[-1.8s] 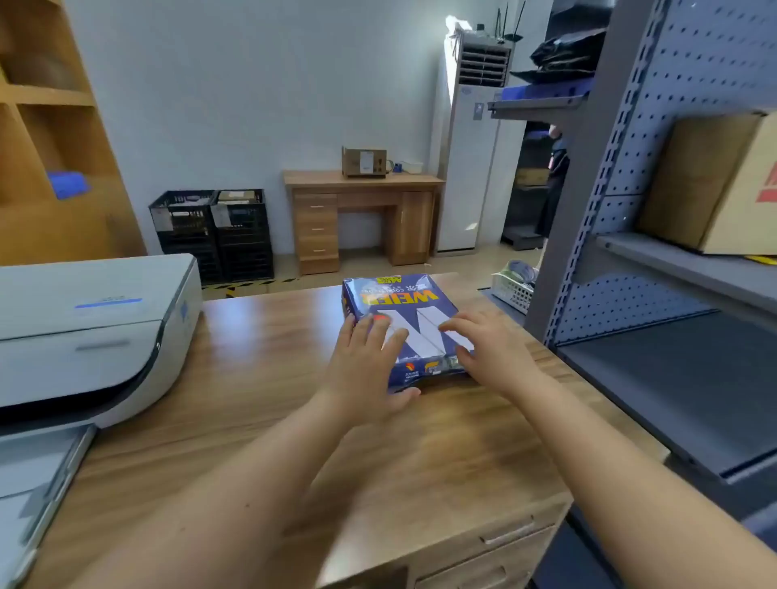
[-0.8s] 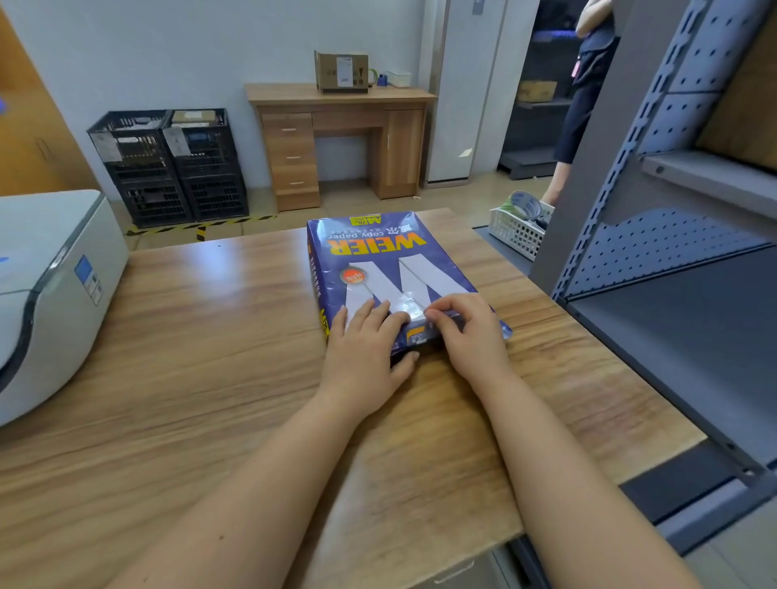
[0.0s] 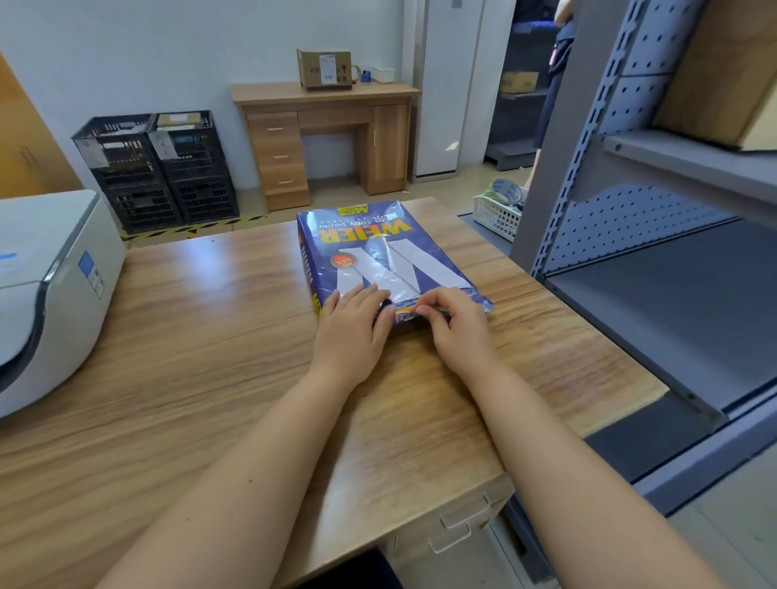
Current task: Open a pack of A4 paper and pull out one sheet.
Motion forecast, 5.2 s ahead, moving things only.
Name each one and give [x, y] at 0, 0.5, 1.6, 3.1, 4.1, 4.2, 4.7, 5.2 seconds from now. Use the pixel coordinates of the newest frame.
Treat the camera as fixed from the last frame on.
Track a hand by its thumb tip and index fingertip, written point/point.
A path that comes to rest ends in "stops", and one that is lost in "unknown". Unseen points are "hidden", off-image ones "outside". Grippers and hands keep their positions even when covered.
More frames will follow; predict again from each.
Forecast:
white sheet of A4 paper: hidden hidden [402, 309] [400, 312] [404, 308] [404, 310] [408, 311] [422, 330]
left hand: [389, 306]/[386, 298] [396, 316]/[381, 300] [368, 295]/[387, 301] [382, 297]/[392, 293] [389, 303]/[389, 295] [388, 314]/[388, 301] [387, 323]/[387, 326] [400, 337]/[387, 320]
right hand: [423, 307]/[418, 309] [425, 311]/[421, 317] [422, 306]/[406, 293] [400, 291]/[402, 286] [412, 290]/[408, 291] [415, 294]/[411, 296] [431, 311]/[437, 317] [472, 332]/[467, 337]

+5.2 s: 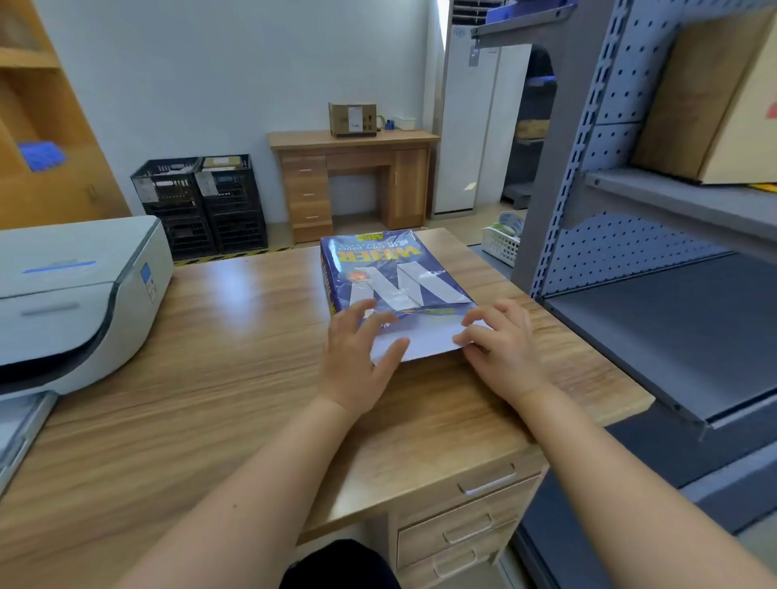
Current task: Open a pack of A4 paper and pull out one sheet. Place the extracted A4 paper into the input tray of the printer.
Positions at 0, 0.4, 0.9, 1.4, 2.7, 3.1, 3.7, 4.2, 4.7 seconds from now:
white sheet of A4 paper: [422, 334] [425, 355] [439, 354] [446, 356] [454, 389] [462, 411] [465, 419] [386, 399] [299, 345]
left hand: [402, 336]/[393, 323] [344, 332]/[354, 346] [365, 367]/[378, 356] [360, 381]/[385, 358] [359, 415]/[376, 399] [359, 422]/[367, 412] [339, 416]/[352, 394] [250, 395]/[272, 372] [159, 354]/[200, 310]
right hand: [467, 337]/[463, 342] [482, 368]/[477, 373] [519, 394]/[515, 371] [496, 335]/[494, 330] [532, 398]/[528, 386] [545, 417]/[542, 402] [572, 436]/[567, 411] [495, 403]/[492, 373] [395, 338]/[399, 305]

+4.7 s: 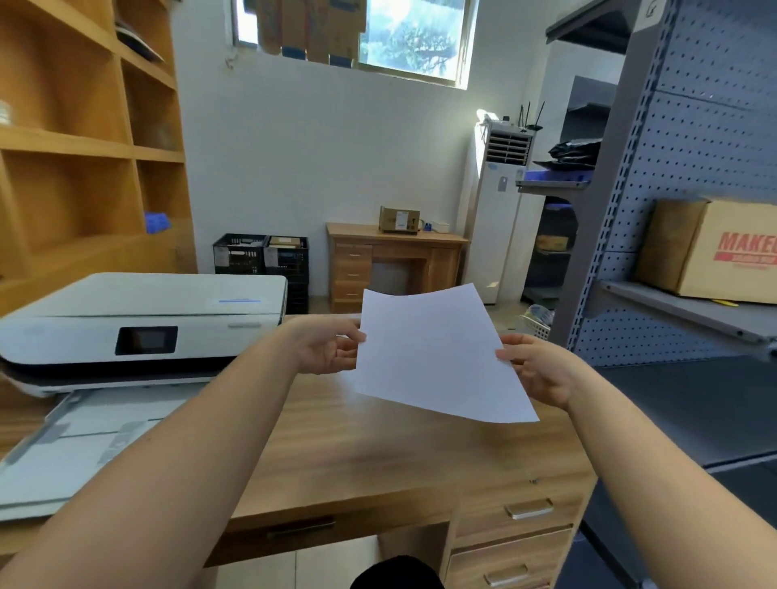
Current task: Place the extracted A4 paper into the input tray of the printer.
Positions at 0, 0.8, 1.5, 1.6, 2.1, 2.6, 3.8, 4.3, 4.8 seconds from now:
white sheet of A4 paper: [435, 355] [302, 344] [184, 398] [163, 416] [103, 485] [88, 495] [85, 467] [94, 455] [96, 450]
left hand: [361, 347]/[375, 329] [226, 339]/[243, 326] [80, 408]/[99, 395] [53, 431]/[73, 415] outside outside outside outside outside
right hand: [491, 357]/[489, 342] [359, 340]/[355, 329] [253, 384]/[242, 375] [235, 398]/[227, 388] [171, 471]/[183, 447] [158, 502]/[185, 463] [162, 497]/[163, 473] [158, 488]/[166, 460] [156, 496]/[154, 466]

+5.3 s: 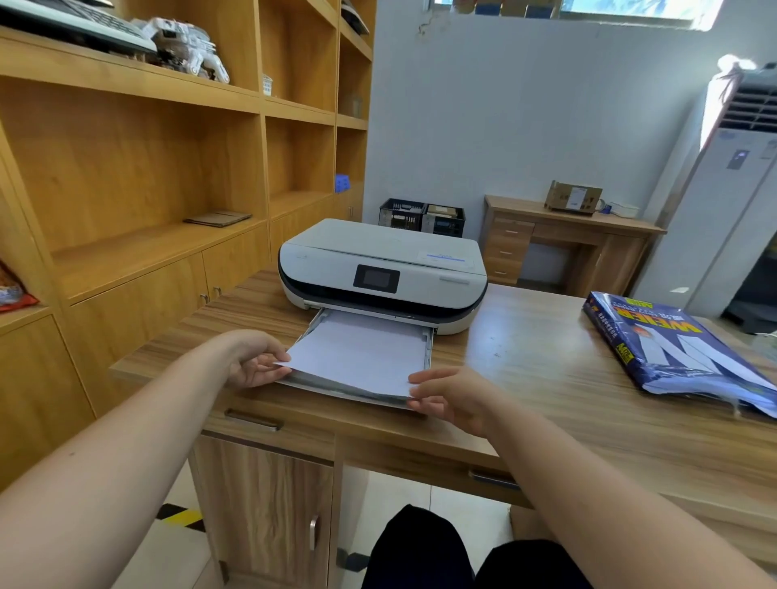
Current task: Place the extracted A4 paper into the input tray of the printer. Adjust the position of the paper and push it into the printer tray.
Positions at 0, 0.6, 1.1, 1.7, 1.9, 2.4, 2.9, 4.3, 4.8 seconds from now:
left hand: [286, 370]/[289, 362] [287, 364]/[289, 362] [286, 362]/[295, 353] [292, 347]/[286, 333] [325, 367]/[324, 355] [330, 371]/[329, 361] [293, 309]/[312, 313] [290, 304]/[311, 307] [295, 309]/[310, 303]
right hand: [411, 400]/[407, 385] [412, 394]/[411, 385] [384, 397]/[385, 395] [392, 395]/[394, 396] [394, 388]/[394, 390] [388, 377]/[388, 380] [443, 351]/[425, 339] [443, 328]/[432, 326] [438, 335]/[433, 329]

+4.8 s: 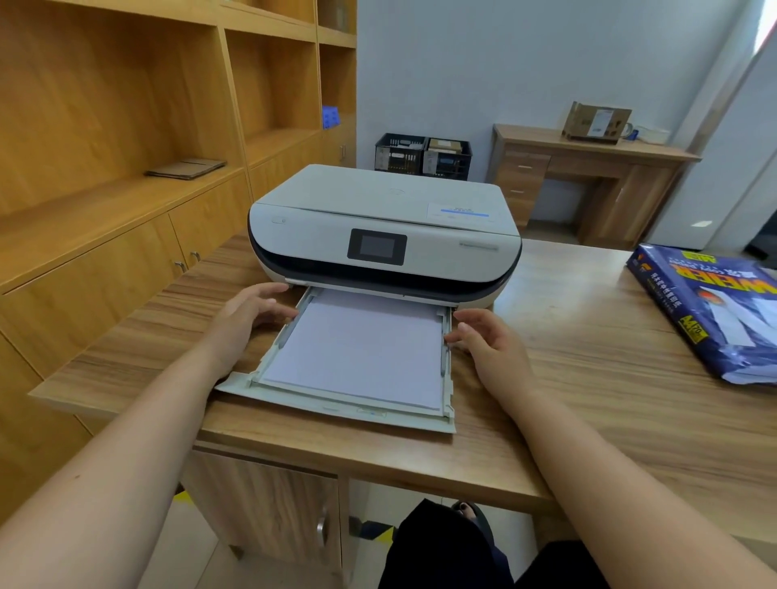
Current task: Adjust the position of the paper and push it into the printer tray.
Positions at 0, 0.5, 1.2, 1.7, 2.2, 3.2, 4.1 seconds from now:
light grey printer input tray: [356, 359] [356, 359] [357, 363] [366, 348] [368, 343] [380, 319] [389, 304]
left hand: [269, 299]/[291, 287] [338, 359]/[335, 293] [355, 405]/[326, 312] [366, 379]/[340, 300] [366, 372]/[352, 294] [378, 337]/[374, 270] [380, 310]/[384, 226]
right hand: [461, 324]/[453, 316] [390, 373]/[396, 314] [376, 413]/[366, 350] [388, 389]/[379, 333] [392, 373]/[388, 324] [401, 325]/[405, 275] [404, 307]/[412, 237]

